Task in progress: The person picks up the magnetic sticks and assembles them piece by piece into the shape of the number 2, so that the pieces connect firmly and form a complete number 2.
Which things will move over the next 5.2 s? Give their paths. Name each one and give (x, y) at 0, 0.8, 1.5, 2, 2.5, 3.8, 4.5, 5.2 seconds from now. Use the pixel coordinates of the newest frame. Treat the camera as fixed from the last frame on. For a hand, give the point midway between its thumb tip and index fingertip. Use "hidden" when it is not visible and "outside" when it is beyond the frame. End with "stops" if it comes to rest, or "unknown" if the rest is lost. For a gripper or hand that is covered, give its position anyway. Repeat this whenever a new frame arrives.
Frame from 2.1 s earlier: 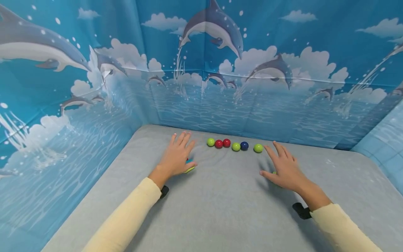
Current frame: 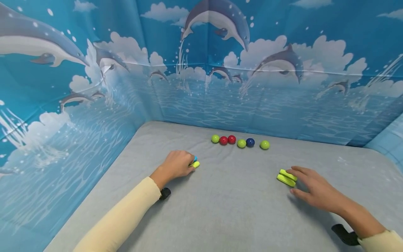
yellow magnetic stick: (195, 165) (204, 166) (235, 163) stops
dark blue ball: (251, 142) (251, 142) (251, 142) (251, 142) (251, 142) (252, 145) (255, 142) (264, 151)
left hand: (197, 169) (210, 167) (241, 163) stops
right hand: (293, 182) (296, 175) (294, 169) (289, 165) (277, 151) (258, 146) (260, 142) (267, 150)

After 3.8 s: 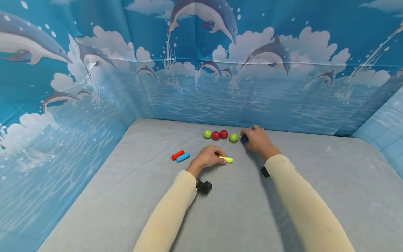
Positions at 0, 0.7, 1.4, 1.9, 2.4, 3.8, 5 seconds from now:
dark blue ball: (244, 139) (246, 135) (255, 144) (246, 152) (244, 155) (238, 157) (238, 156)
right hand: (250, 140) (252, 135) (259, 144) (250, 153) (248, 155) (244, 158) (243, 157)

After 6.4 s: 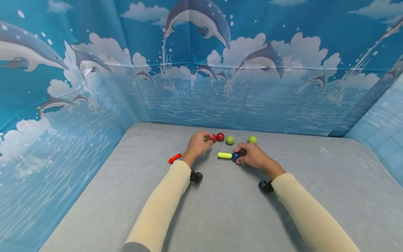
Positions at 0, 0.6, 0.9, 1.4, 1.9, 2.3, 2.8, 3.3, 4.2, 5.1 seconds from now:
red ball: (213, 139) (213, 141) (212, 142) (209, 139) (207, 151) (206, 152) (209, 152) (213, 153) (215, 152) hidden
left hand: (219, 140) (219, 139) (219, 139) (218, 138) (214, 152) (214, 152) (216, 152) (220, 153) (228, 155) (240, 155)
right hand: (242, 158) (241, 158) (241, 157) (241, 157) (241, 156) (241, 155) (241, 155) (241, 155) (241, 155) (278, 167)

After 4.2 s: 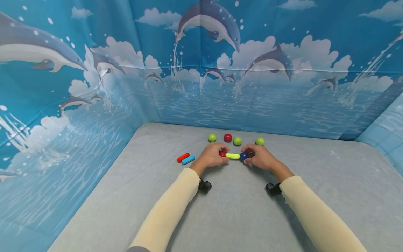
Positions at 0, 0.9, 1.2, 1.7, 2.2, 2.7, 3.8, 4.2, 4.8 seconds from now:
yellow magnetic stick: hidden (281, 169) (280, 169) (281, 166) (260, 172) (250, 169) (246, 167) stops
left hand: (236, 156) (247, 157) stops
right hand: (248, 156) (287, 169) (286, 170) (285, 165) (264, 168) (255, 166) (252, 163) (255, 162) (273, 146)

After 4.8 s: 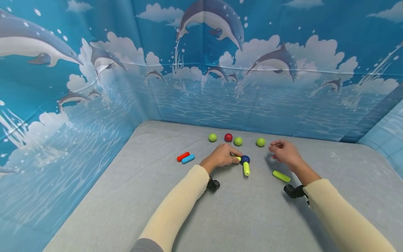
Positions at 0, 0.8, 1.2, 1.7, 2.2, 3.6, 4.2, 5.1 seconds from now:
lime green ball: (261, 142) (262, 144) (264, 147) (265, 148) (266, 144) (256, 182) (252, 182) (248, 180)
right hand: (274, 147) (269, 144) (270, 146) (269, 148) (268, 145) (260, 182) (258, 183) (255, 180)

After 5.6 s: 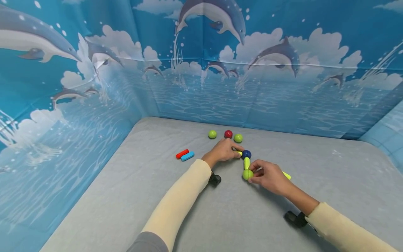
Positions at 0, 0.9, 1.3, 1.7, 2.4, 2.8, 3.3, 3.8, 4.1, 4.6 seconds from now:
light blue magnetic stick: (188, 156) (188, 156) (188, 156) (188, 156) (188, 156) (189, 156) (194, 163) (194, 162) (195, 164) (208, 163)
left hand: (248, 153) (235, 149) (233, 148) (232, 147) (198, 150) (195, 160) (200, 163) (200, 164) (201, 165) (213, 165)

